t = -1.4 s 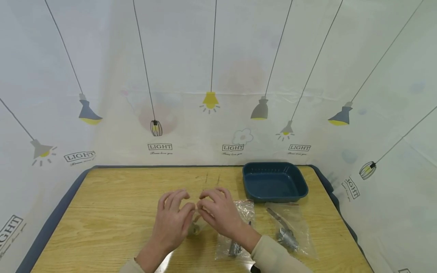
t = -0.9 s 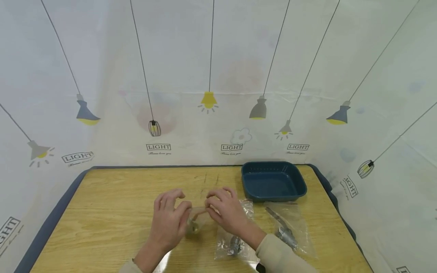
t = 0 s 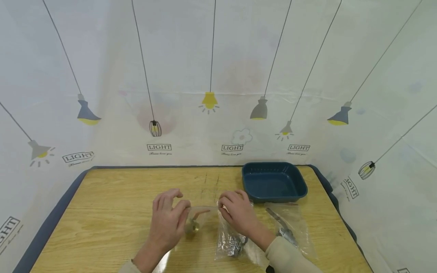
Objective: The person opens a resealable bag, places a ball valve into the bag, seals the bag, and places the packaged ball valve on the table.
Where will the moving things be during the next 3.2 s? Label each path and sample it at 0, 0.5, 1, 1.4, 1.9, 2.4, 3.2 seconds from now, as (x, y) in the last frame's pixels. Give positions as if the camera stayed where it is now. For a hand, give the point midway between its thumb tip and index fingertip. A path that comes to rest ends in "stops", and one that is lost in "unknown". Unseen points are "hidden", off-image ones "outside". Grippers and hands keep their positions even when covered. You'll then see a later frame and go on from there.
clear resealable bag with red-handled brass ball valve: (195, 223) (197, 222) (196, 223) (195, 222) (192, 225) (187, 233) (178, 240)
left hand: (191, 205) (192, 204) (190, 205) (187, 203) (183, 206) (176, 211) (159, 210)
right hand: (220, 204) (221, 204) (222, 203) (220, 201) (217, 203) (210, 211) (201, 211)

